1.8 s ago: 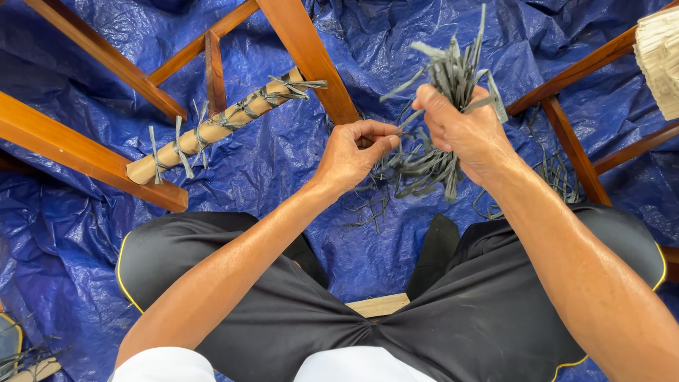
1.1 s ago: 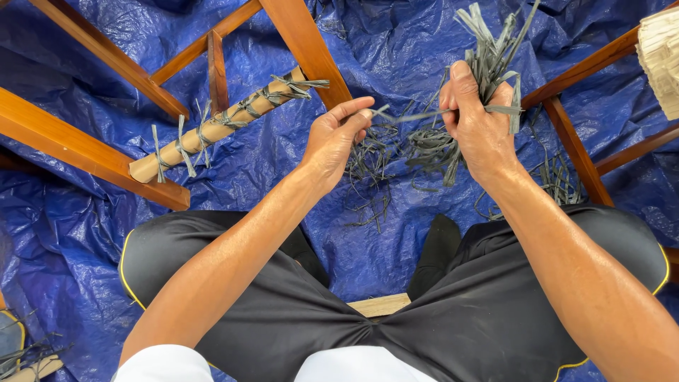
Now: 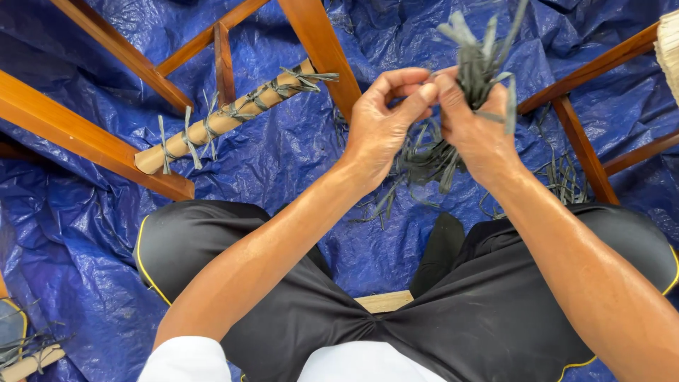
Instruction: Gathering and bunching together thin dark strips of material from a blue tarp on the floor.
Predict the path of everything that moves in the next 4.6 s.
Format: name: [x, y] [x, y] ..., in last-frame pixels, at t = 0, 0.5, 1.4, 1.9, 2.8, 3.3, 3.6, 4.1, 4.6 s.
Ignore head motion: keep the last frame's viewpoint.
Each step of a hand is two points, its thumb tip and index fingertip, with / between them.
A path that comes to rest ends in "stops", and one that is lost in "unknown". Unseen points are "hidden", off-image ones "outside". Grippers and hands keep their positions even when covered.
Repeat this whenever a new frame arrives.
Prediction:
bundle of dark gray-green strips: [467, 104] [523, 103] [522, 101] [489, 112] [468, 124] [474, 121] [473, 121] [455, 118] [463, 119]
left hand: [429, 90]/[425, 76] [427, 125]/[431, 120] [364, 153]/[370, 151] [383, 150]/[393, 150] [386, 94]/[388, 79] [350, 49]/[357, 43] [377, 79]/[384, 80] [427, 88]/[433, 101] [438, 122]/[423, 125]
right hand: [436, 83]/[432, 90] [520, 64]/[512, 99] [509, 69]/[498, 107] [466, 92]/[462, 107] [448, 106]/[448, 133] [446, 104]/[449, 110] [443, 104]/[452, 113] [420, 112]/[417, 106] [432, 110]/[428, 101]

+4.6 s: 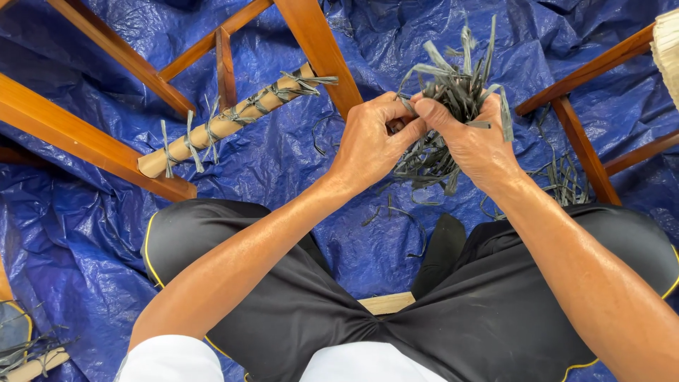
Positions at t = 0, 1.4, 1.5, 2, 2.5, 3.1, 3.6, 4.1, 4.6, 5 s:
bundle of dark gray-green strips: [454, 117] [450, 117] [469, 109] [499, 96] [459, 116] [473, 113] [450, 140] [483, 111] [502, 107] [516, 103]
left hand: [430, 120]/[416, 123] [392, 77]/[409, 85] [362, 67]/[381, 78] [355, 63]/[370, 82] [411, 110]/[408, 122] [409, 111]/[414, 120] [391, 96]/[414, 82] [418, 152]/[421, 145] [392, 194]/[394, 190] [388, 212]/[384, 209]
right hand: [423, 107]/[420, 100] [412, 111]/[417, 124] [439, 86]/[438, 114] [499, 63]/[483, 91] [446, 87]/[425, 94] [459, 80]/[452, 102] [441, 94]/[432, 116] [493, 67]/[479, 87] [516, 57]/[503, 56] [534, 51]/[515, 51]

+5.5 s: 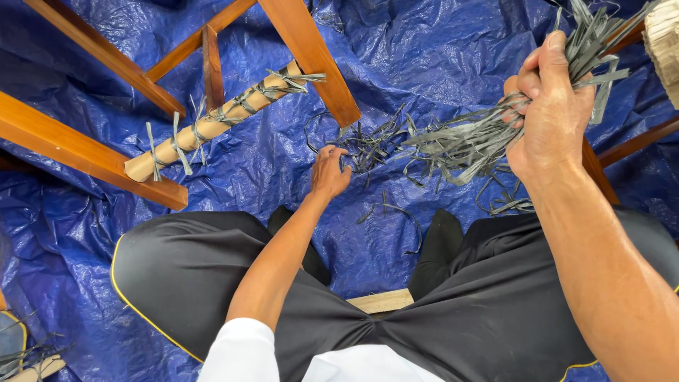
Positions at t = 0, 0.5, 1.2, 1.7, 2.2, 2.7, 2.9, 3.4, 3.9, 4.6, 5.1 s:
bundle of dark gray-green strips: [530, 106] [521, 123] [470, 126] [480, 109] [574, 114] [564, 108] [548, 107] [480, 142] [549, 111] [592, 113] [589, 111]
left hand: [349, 169]/[344, 151] [358, 162]/[350, 145] [380, 150]/[391, 141] [400, 173]/[405, 165] [369, 183]/[374, 181] [386, 150]/[384, 145] [400, 126]/[399, 119] [419, 106]/[426, 90] [419, 156]/[426, 152] [406, 163]/[401, 150] [406, 128]/[408, 120]
right hand: [556, 34]/[537, 74] [506, 69]/[518, 103] [433, 103]/[433, 122] [467, 74]/[460, 106] [667, 45]/[616, 107] [616, 41]/[583, 106] [577, 36]/[565, 103] [480, 67]/[442, 103] [572, 40]/[545, 85] [650, 63]/[611, 114] [640, 40]/[612, 107]

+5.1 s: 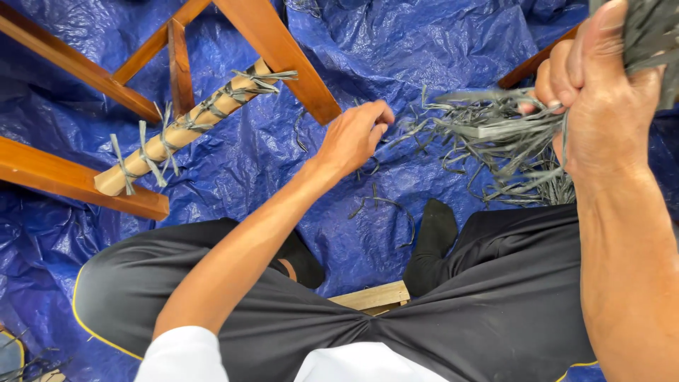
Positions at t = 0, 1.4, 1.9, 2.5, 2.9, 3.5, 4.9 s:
bundle of dark gray-green strips: [568, 106] [568, 134] [570, 113] [464, 155] [453, 157] [564, 127] [505, 109]
left hand: [384, 127]/[385, 118] [422, 191]/[422, 179] [344, 182]/[336, 192] [408, 176]/[415, 171] [420, 194]/[419, 185] [372, 210]/[369, 194] [421, 176]/[436, 154]
right hand: [618, 27]/[594, 100] outside/[646, 97] [655, 35]/[621, 91] [434, 97]/[427, 123] [415, 122]/[422, 147] [646, 45]/[617, 103] [528, 45]/[483, 56]

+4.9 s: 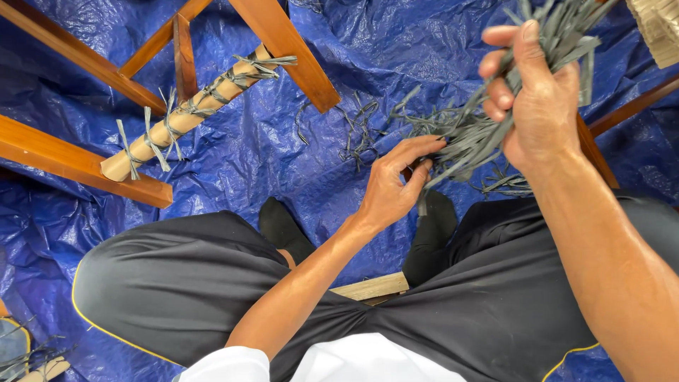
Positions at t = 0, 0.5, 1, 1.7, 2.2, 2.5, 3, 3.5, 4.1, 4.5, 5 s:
bundle of dark gray-green strips: [511, 93] [568, 88] [568, 80] [525, 92] [544, 82] [525, 87] [484, 121] [506, 107] [537, 86] [517, 90] [490, 100]
left hand: [426, 164]/[442, 142] [386, 178]/[393, 171] [415, 147]/[412, 146] [448, 109]/[461, 82] [401, 142]/[402, 133] [374, 150]/[372, 149] [413, 85]/[415, 107] [450, 139]/[438, 139] [369, 135]/[363, 127] [375, 124]/[354, 112] [423, 110]/[427, 96]
right hand: [535, 28]/[490, 41] [591, 37]/[559, 96] [574, 31]/[557, 100] [495, 48]/[498, 64] [547, 32]/[528, 89] [521, 43]/[500, 88] [466, 77]/[452, 109] [485, 63]/[483, 97] [547, 31]/[535, 69] [508, 38]/[508, 86] [471, 69]/[455, 88]

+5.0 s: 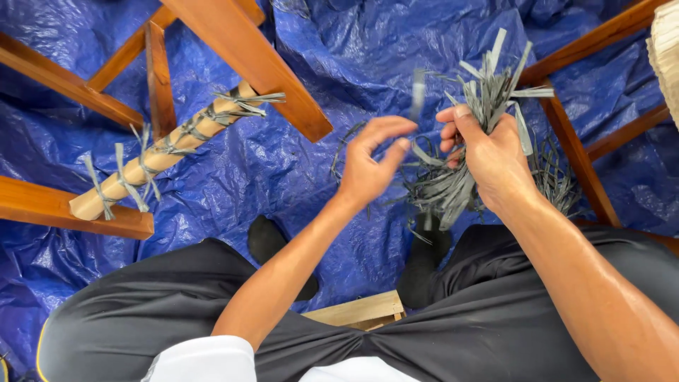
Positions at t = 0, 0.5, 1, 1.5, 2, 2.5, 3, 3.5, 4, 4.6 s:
bundle of dark gray-green strips: [475, 140] [500, 136] [490, 148] [445, 158] [463, 149] [356, 208] [314, 165] [320, 197] [362, 195] [399, 193]
left hand: [406, 143]/[410, 130] [387, 170]/[393, 165] [357, 175]/[350, 171] [407, 187]/[409, 156] [388, 231]/[392, 214] [373, 310]/[360, 190] [326, 210]/[330, 213] [324, 213]/[317, 189] [357, 220]/[344, 199] [355, 219]/[346, 208]
right hand: [454, 107]/[439, 124] [505, 85]/[473, 96] [475, 105]/[470, 117] [436, 127]/[414, 130] [469, 92]/[437, 115] [318, 175]/[311, 205] [330, 87]/[310, 88] [295, 230]/[294, 201] [362, 172]/[347, 180] [499, 88]/[483, 108]

